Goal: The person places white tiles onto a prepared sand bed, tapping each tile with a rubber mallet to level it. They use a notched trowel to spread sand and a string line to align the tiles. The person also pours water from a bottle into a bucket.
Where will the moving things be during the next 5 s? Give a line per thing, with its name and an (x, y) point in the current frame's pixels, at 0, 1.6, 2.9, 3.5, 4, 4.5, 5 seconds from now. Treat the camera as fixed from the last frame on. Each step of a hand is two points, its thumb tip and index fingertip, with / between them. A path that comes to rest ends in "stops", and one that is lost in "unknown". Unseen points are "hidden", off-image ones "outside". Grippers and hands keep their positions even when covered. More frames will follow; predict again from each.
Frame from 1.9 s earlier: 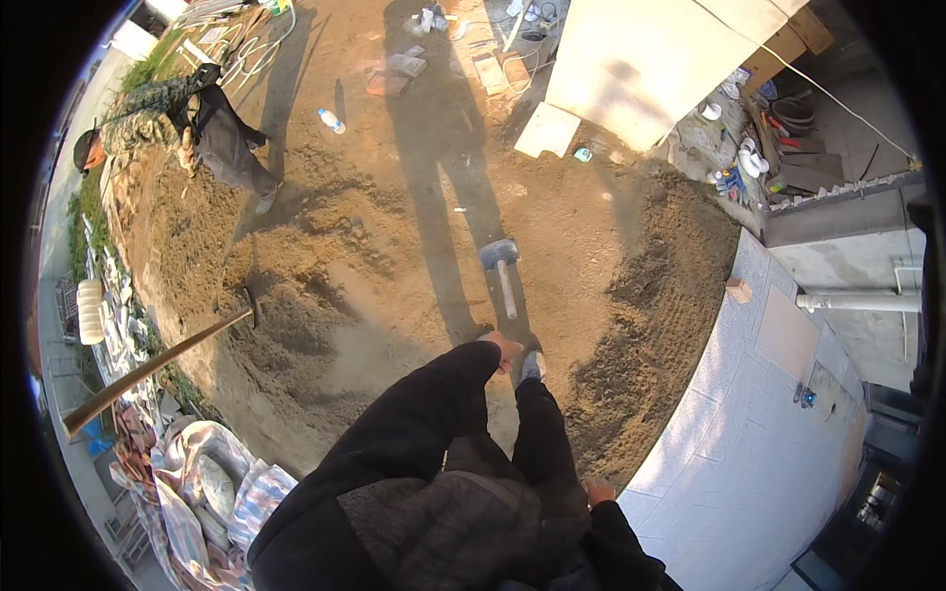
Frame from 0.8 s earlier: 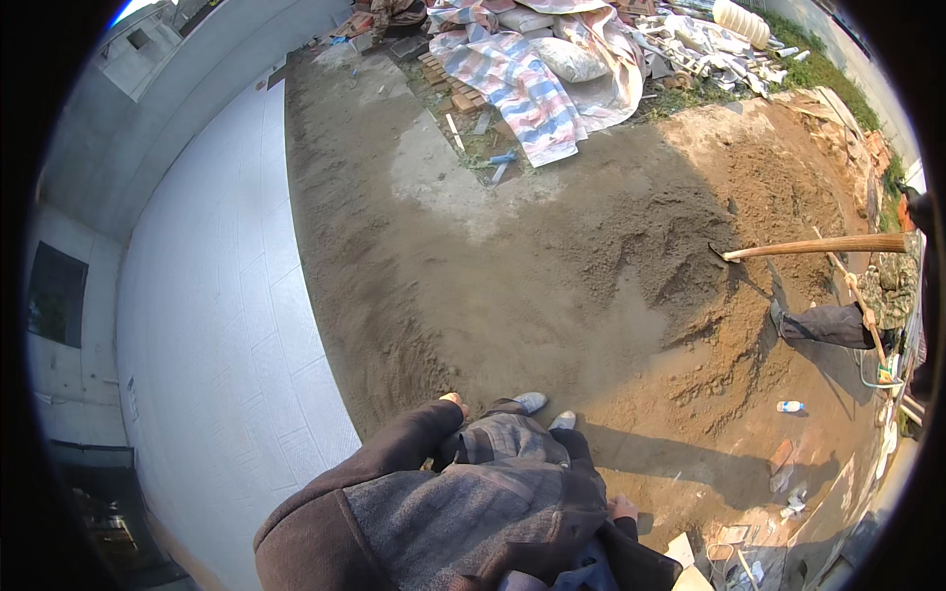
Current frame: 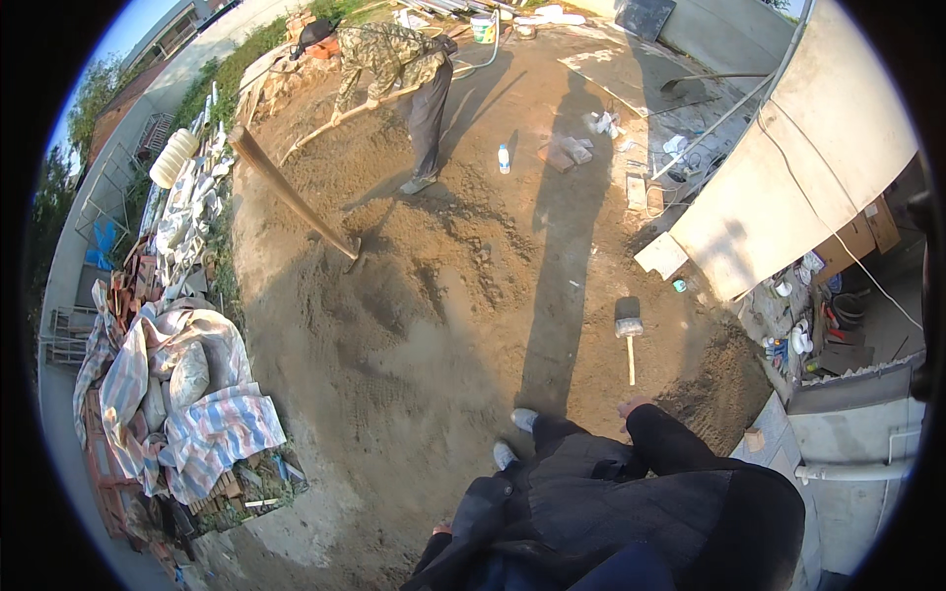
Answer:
left hand: (458, 517)/(451, 524) (491, 237)/(487, 240) (527, 83)/(527, 88) (519, 54)/(517, 59) (523, 34)/(522, 38) (527, 28)/(527, 32) (547, 20)/(549, 23)
right hand: (615, 410)/(619, 413) (642, 258)/(650, 262) (602, 69)/(605, 73) (580, 43)/(582, 45) (586, 34)/(587, 37) (544, 11)/(547, 13) (530, 30)/(532, 29)

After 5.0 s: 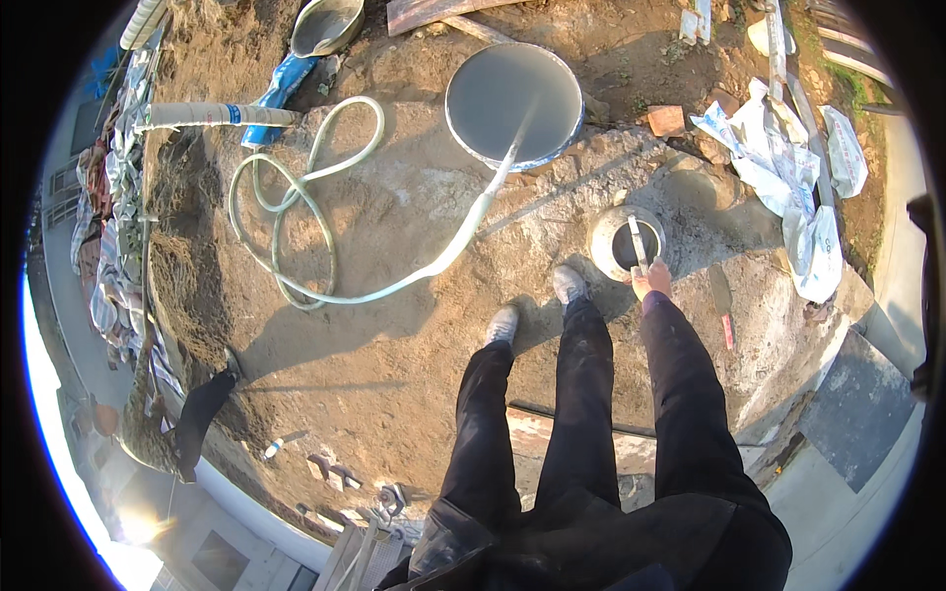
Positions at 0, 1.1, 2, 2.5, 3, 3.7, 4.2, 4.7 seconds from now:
round metal water kettle: (628, 244) (646, 315) (372, 409) (294, 442) (263, 464) (248, 467) (255, 494) (263, 505)
left hand: (432, 502)/(430, 502) (547, 530)/(547, 528) (392, 529)/(396, 525) (443, 548)/(446, 547) (368, 548)/(369, 546) (333, 550)/(334, 549) (328, 546)/(330, 544) (324, 552)/(326, 551)
right hand: (634, 267)/(650, 261) (671, 305)/(684, 319) (378, 409)/(381, 408) (286, 442)/(287, 436) (258, 466)/(257, 466) (245, 470)/(244, 465) (255, 498)/(252, 492) (259, 506)/(259, 503)

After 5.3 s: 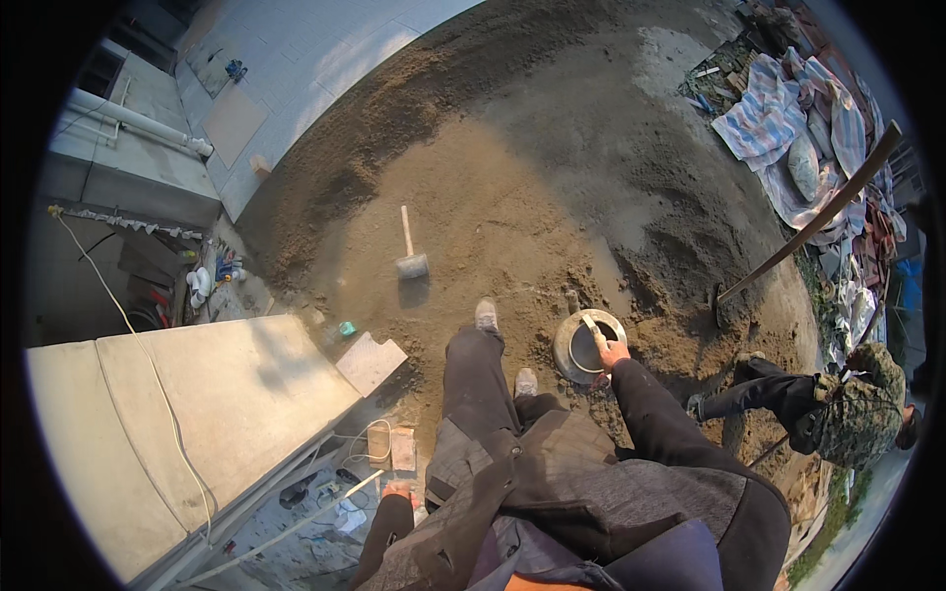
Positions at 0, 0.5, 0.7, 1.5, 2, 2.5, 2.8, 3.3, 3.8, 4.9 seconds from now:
round metal water kettle: (590, 347) (611, 297) (610, 265) (643, 118) (664, 64) (673, 47) (680, 37) (668, 54) (665, 58) (689, 27)
left hand: (406, 483)/(408, 486) (348, 280)/(348, 286) (357, 154)/(357, 158) (451, 34)/(447, 38) outside outside outside outside outside outside
right hand: (592, 337)/(599, 348) (632, 286)/(623, 311) (637, 258)/(625, 280) (657, 110)/(651, 127) (678, 61)/(674, 69) (680, 41)/(681, 54) (689, 34)/(688, 45) (682, 53)/(677, 63) (678, 58)/(675, 70) (697, 28)/(691, 31)

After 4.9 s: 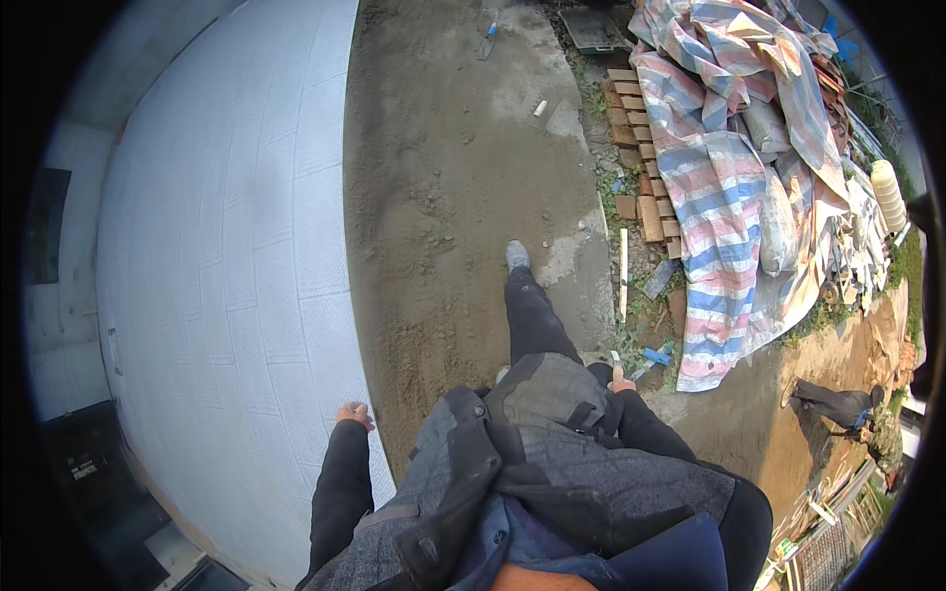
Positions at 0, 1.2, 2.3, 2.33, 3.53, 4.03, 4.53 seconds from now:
round metal water kettle: (602, 375) (563, 133) (511, 41) (511, 39) outside outside outside
left hand: (365, 406)/(366, 408) (330, 202)/(332, 211) (315, 66)/(315, 74) (314, 65)/(314, 73) outside outside outside
right hand: (613, 365)/(611, 388) (581, 108)/(584, 133) (538, 23)/(534, 32) (536, 22)/(533, 30) outside outside outside

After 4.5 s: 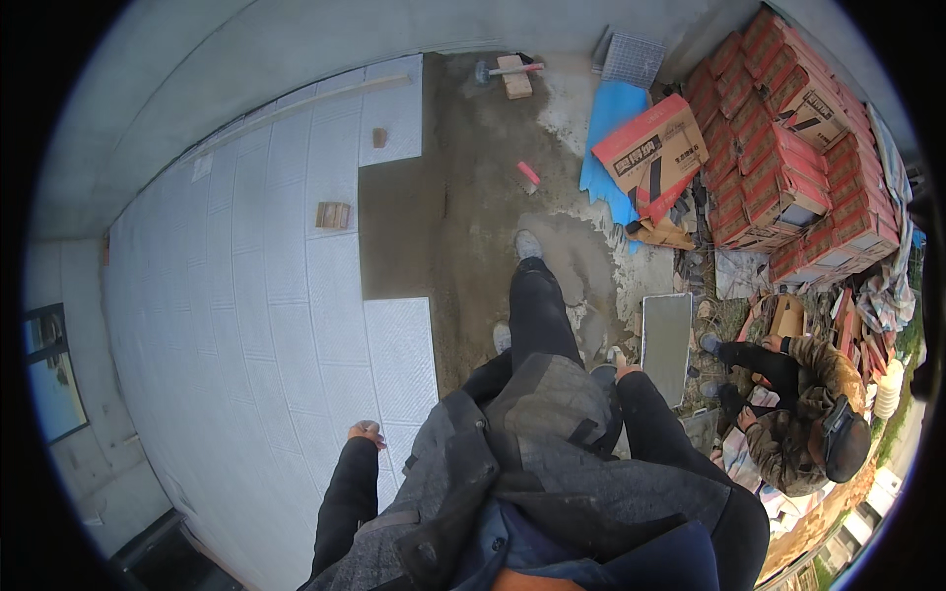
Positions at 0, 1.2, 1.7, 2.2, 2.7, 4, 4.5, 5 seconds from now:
round metal water kettle: (606, 378) (607, 155) (616, 222) (532, 353) (460, 449) (530, 585) outside outside
left hand: (375, 423)/(376, 424) (403, 358)/(407, 365) (500, 424)/(503, 422) (571, 482)/(572, 475) (612, 513)/(614, 507) (622, 530)/(620, 522) (636, 556)/(635, 550) (644, 588)/(643, 583)
right hand: (611, 356)/(621, 367) (615, 124)/(624, 144) (626, 183)/(638, 208) (488, 325)/(511, 308) (470, 455)/(459, 429) outside/(523, 583) outside outside

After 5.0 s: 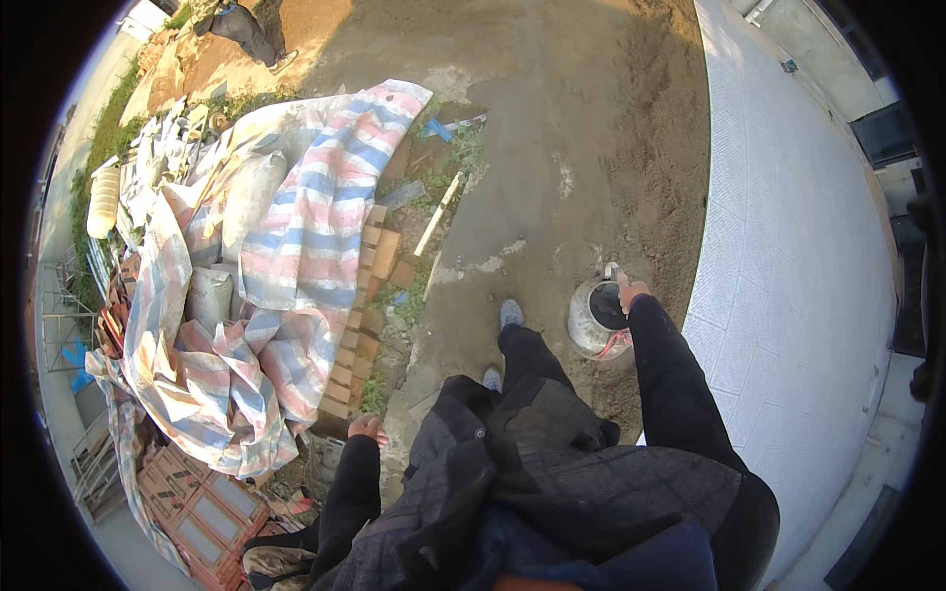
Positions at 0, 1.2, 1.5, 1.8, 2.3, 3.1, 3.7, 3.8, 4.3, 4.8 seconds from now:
round metal water kettle: (603, 316) (566, 339) (593, 332) (616, 263) (639, 177) (617, 44) outside outside outside outside
left hand: (374, 417)/(377, 420) (354, 407)/(356, 411) (375, 352)/(374, 355) (404, 296)/(396, 302) (437, 172)/(435, 182) (455, 13)/(454, 17) outside outside outside outside
right hand: (617, 274)/(620, 301) (587, 327)/(583, 351) (598, 318)/(592, 344) (609, 297)/(621, 317) (647, 174)/(652, 190) (611, 39)/(620, 49) outside outside outside outside

